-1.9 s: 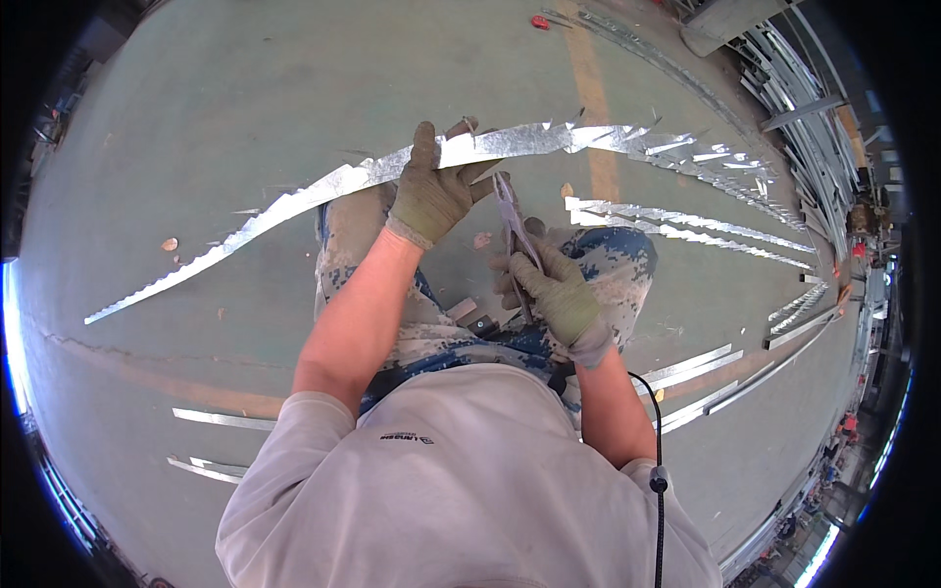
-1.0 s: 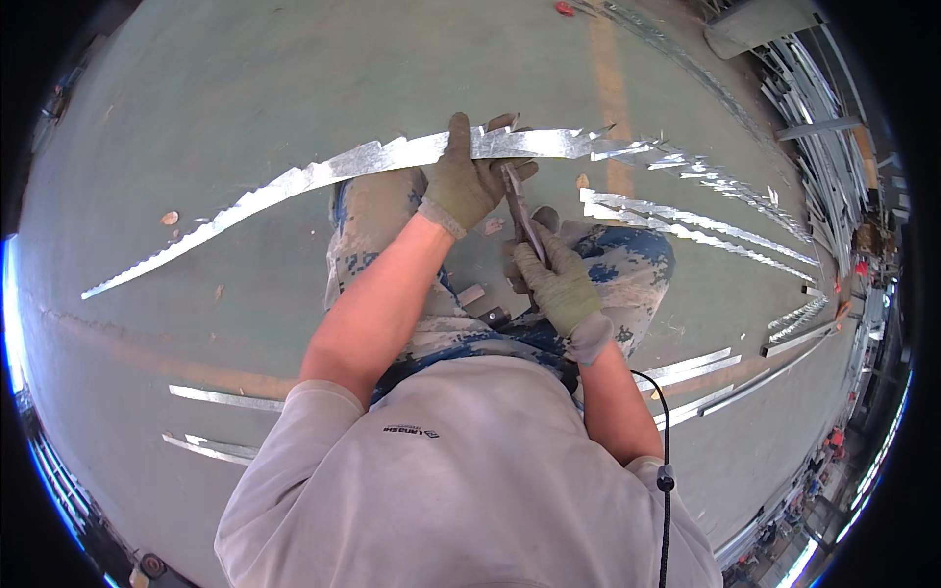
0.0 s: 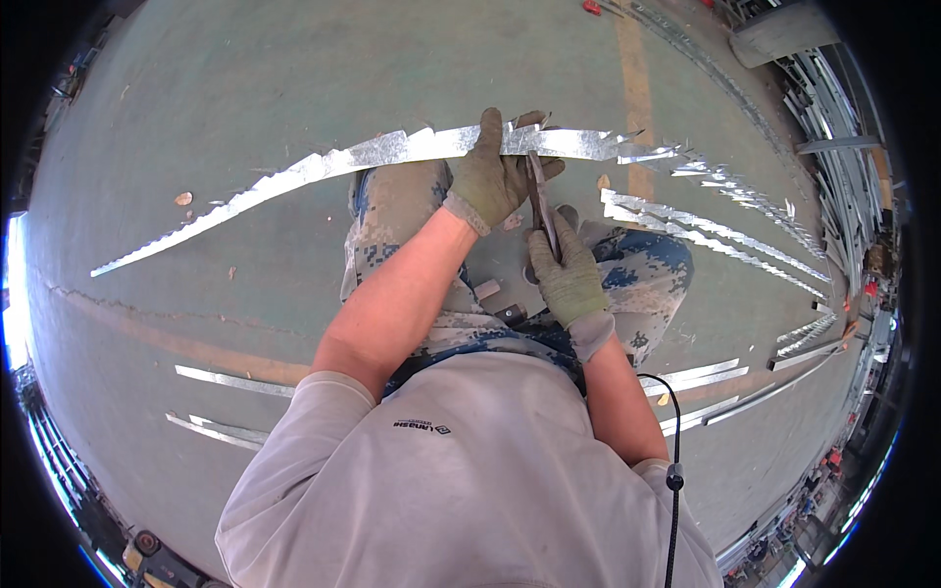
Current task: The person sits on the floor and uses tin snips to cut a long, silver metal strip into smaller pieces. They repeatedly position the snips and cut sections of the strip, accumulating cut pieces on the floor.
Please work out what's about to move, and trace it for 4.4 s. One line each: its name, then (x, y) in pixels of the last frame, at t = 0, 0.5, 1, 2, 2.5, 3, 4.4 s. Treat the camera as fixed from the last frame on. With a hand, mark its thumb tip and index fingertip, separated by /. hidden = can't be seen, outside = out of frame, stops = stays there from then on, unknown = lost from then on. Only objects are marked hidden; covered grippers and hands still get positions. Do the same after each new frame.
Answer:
metal snips (plier-like): (543, 206) (538, 207) (535, 207) (531, 210) (541, 211) (543, 205) (551, 186)
left hand: (486, 108)/(540, 120) (485, 112)/(538, 119) (488, 112)/(538, 119) (488, 108)/(532, 120) (487, 108)/(533, 120) (495, 113)/(533, 121) (463, 108)/(487, 109)
right hand: (536, 235)/(538, 214) (532, 235)/(538, 216) (522, 231)/(523, 237) (533, 225)/(496, 231) (534, 224)/(518, 227) (523, 231)/(522, 237) (555, 225)/(565, 207)

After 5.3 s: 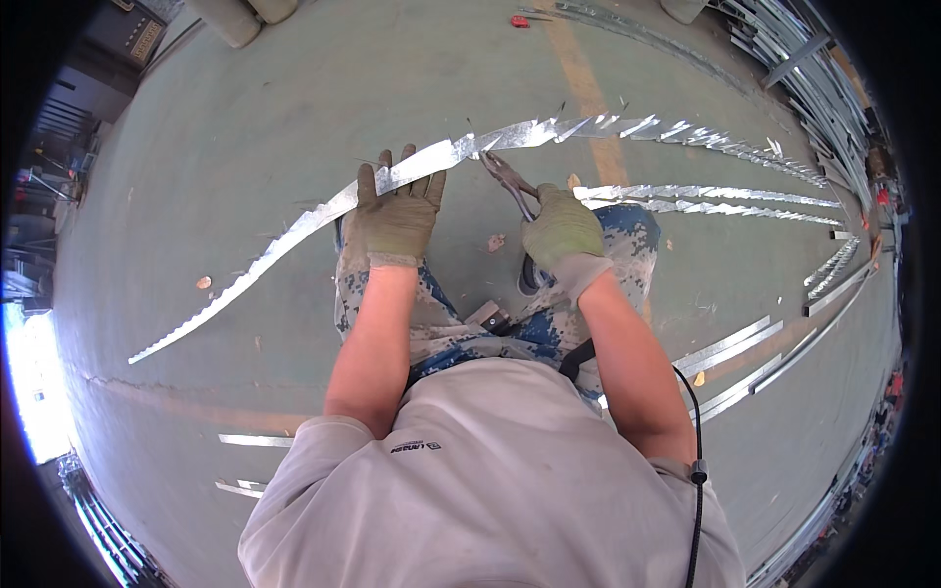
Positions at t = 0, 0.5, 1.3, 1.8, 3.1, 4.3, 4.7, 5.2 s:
long notched silver metal strip: (459, 148) (488, 129) (505, 156) (452, 169) (448, 170) (451, 168) (451, 167) (463, 167)
metal snips (plier-like): (516, 185) (584, 163) (565, 197) (508, 228) (496, 222) (502, 219) (504, 215) (514, 206)
left hand: (361, 171)/(389, 151) (344, 171)/(371, 148) (400, 157)/(420, 151) (408, 155)/(432, 149) (418, 156)/(440, 150) (417, 156)/(442, 148) (419, 157)/(442, 149) (437, 153)/(453, 148)
right hand: (528, 225)/(543, 203) (594, 202)/(607, 181) (567, 224)/(577, 223) (502, 239)/(500, 248) (493, 233)/(485, 252) (495, 229)/(484, 236) (494, 234)/(487, 234) (510, 228)/(521, 227)

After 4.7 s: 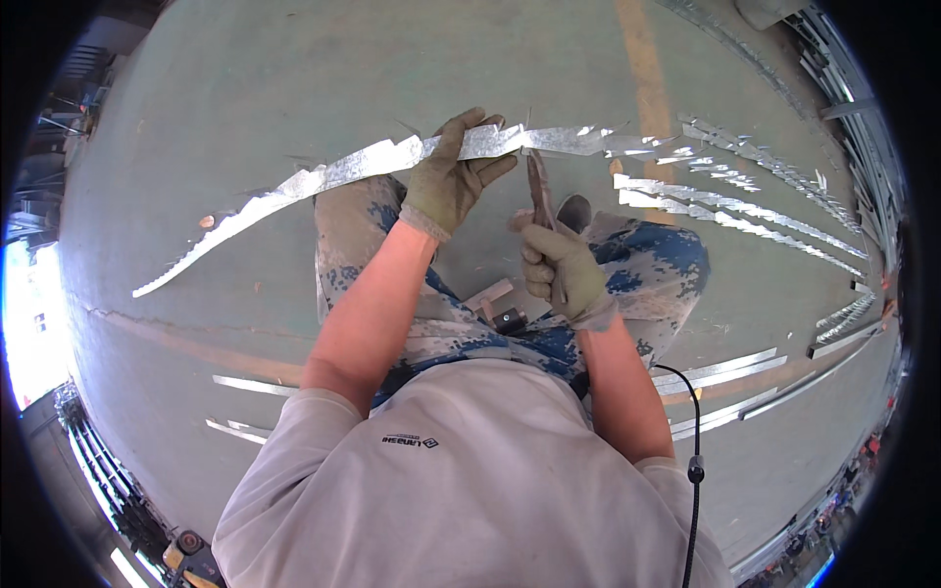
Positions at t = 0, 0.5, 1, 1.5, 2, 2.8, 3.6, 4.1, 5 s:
long notched silver metal strip: (488, 141) (501, 138) (506, 133) (465, 137) (499, 127) (562, 135) (482, 143) (477, 147) (489, 149)
metal snips (plier-like): (541, 209) (552, 193) (567, 183) (560, 178) (558, 181) (611, 187) (539, 218) (532, 212) (525, 214)
left hand: (451, 123)/(480, 115) (472, 118)/(493, 114) (484, 115)/(498, 107) (391, 125)/(399, 111) (380, 124)/(396, 107) (420, 119)/(443, 105) (430, 122)/(469, 114) (429, 125)/(474, 119) (440, 132)/(480, 122)
right hand: (527, 230)/(518, 226) (544, 218)/(555, 217) (567, 223)/(585, 207) (556, 218)/(576, 200) (558, 221)/(575, 200) (610, 221)/(618, 215) (529, 232)/(522, 237) (521, 221)/(517, 232) (530, 234)/(500, 248)

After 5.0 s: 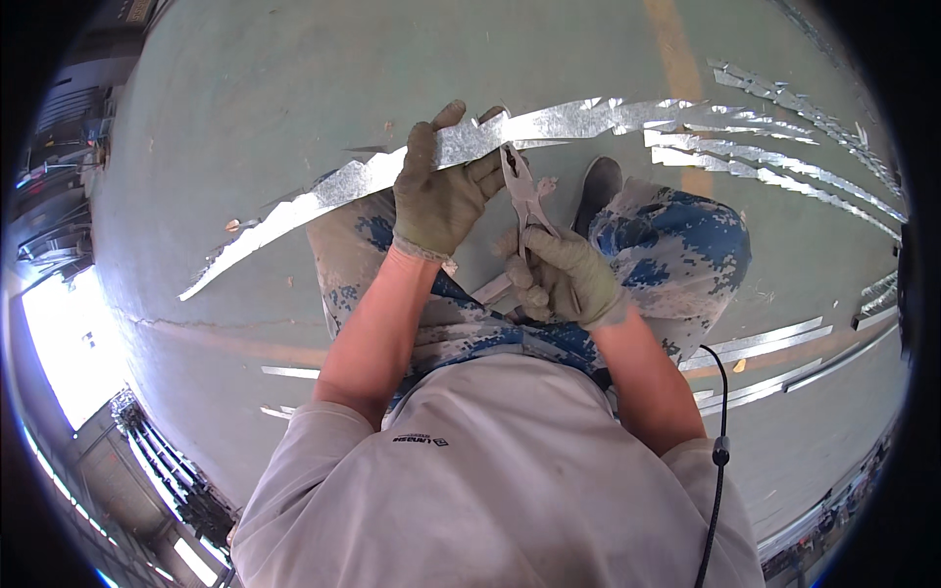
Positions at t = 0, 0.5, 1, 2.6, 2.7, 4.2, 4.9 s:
long notched silver metal strip: (473, 138) (484, 128) (482, 129) (491, 113) (487, 113) (477, 126) (468, 133)
metal snips (plier-like): (526, 206) (541, 208) (541, 201) (572, 165) (571, 174) (577, 205) (529, 195)
left hand: (413, 130)/(462, 107) (414, 120)/(465, 101) (416, 122)/(464, 100) (408, 119)/(423, 96) (400, 121)/(413, 97) (412, 112)/(452, 95) (415, 117)/(468, 104)
right hand: (533, 230)/(502, 247) (536, 236)/(513, 234) (525, 223)/(514, 217) (564, 214)/(585, 195) (564, 214)/(584, 194) (562, 222)/(565, 229) (515, 217)/(520, 227)

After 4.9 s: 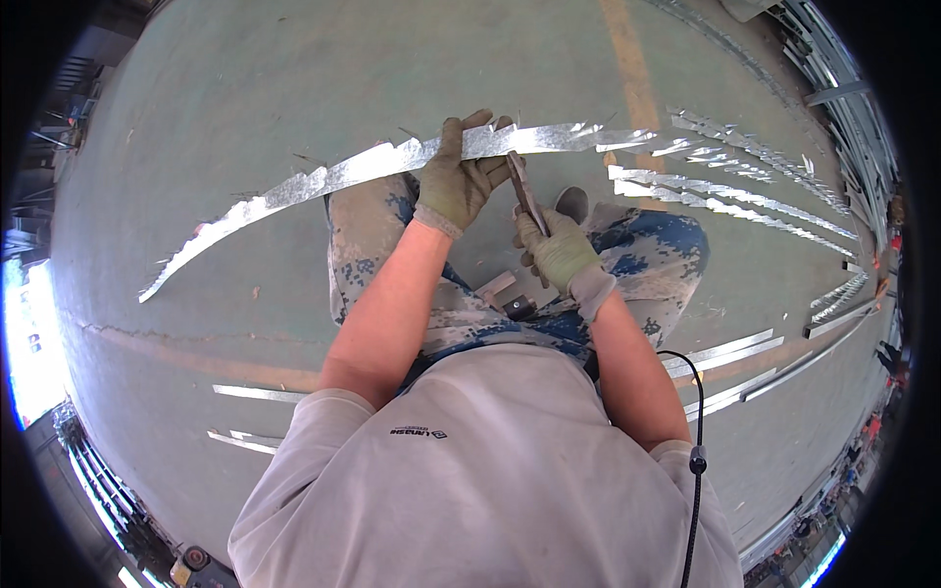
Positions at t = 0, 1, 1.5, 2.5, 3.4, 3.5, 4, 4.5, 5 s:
long notched silver metal strip: (485, 141) (487, 143) (489, 137) (502, 135) (505, 129) (496, 129) (486, 133) (545, 121) (506, 142)
metal snips (plier-like): (528, 200) (524, 202) (532, 205) (550, 185) (550, 174) (547, 175) (521, 179) (588, 167) (599, 184)
left hand: (446, 119)/(487, 117) (439, 125)/(478, 120) (445, 117)/(483, 112) (465, 115)/(497, 112) (473, 112)/(492, 105) (456, 117)/(468, 107) (394, 133)/(401, 111) (475, 110)/(478, 94) (450, 122)/(469, 113)
right hand: (517, 216)/(517, 229) (532, 219)/(499, 232) (527, 218)/(510, 223) (534, 215)/(539, 212) (542, 212)/(563, 200) (541, 213)/(560, 201) (530, 215)/(543, 200) (588, 205)/(602, 194) (596, 209)/(606, 202)

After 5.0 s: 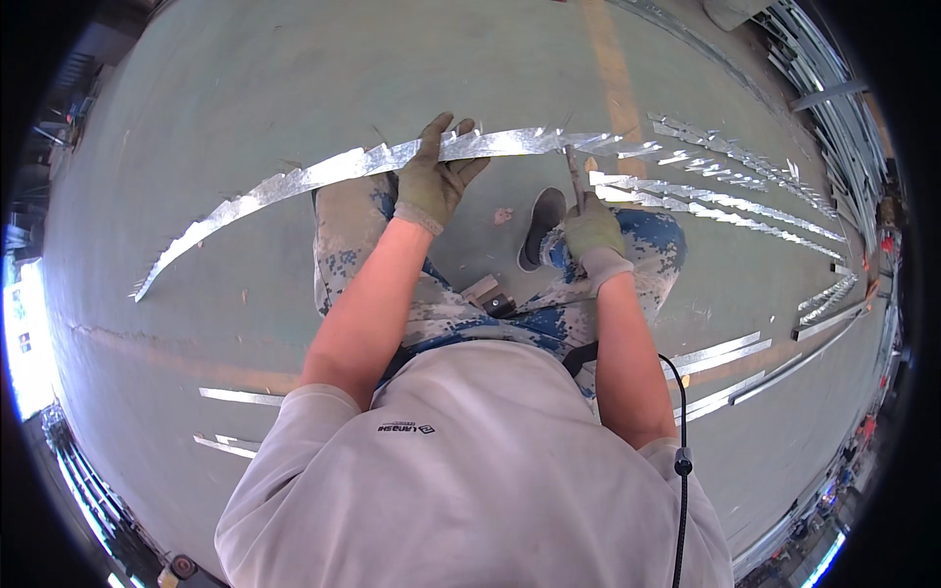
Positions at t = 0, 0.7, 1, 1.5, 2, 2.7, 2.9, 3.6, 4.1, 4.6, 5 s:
long notched silver metal strip: (485, 144) (465, 147) (463, 147) (462, 148) (459, 151) (465, 143) (466, 142) (467, 143) (478, 141) (489, 140) (481, 137)
metal snips (plier-like): (578, 187) (503, 206) (501, 203) (495, 201) (488, 207) (500, 205) (500, 202) (503, 201) (518, 186) (530, 173) (521, 173)
left hand: (431, 124)/(450, 117) (436, 124)/(460, 116) (437, 123)/(461, 116) (433, 126)/(455, 119) (426, 133)/(446, 125) (435, 124)/(458, 116) (438, 126)/(459, 118) (438, 125)/(462, 118) (452, 123)/(470, 117) (464, 116)/(481, 112) (457, 117)/(474, 111)
right hand: (575, 210)/(585, 204) (493, 219)/(490, 223) (489, 214)/(489, 223) (486, 216)/(486, 232) (487, 220)/(467, 234) (494, 217)/(480, 222) (488, 214)/(479, 218) (487, 220)/(480, 222) (507, 216)/(515, 216) (537, 204)/(548, 197) (521, 210)/(540, 203)

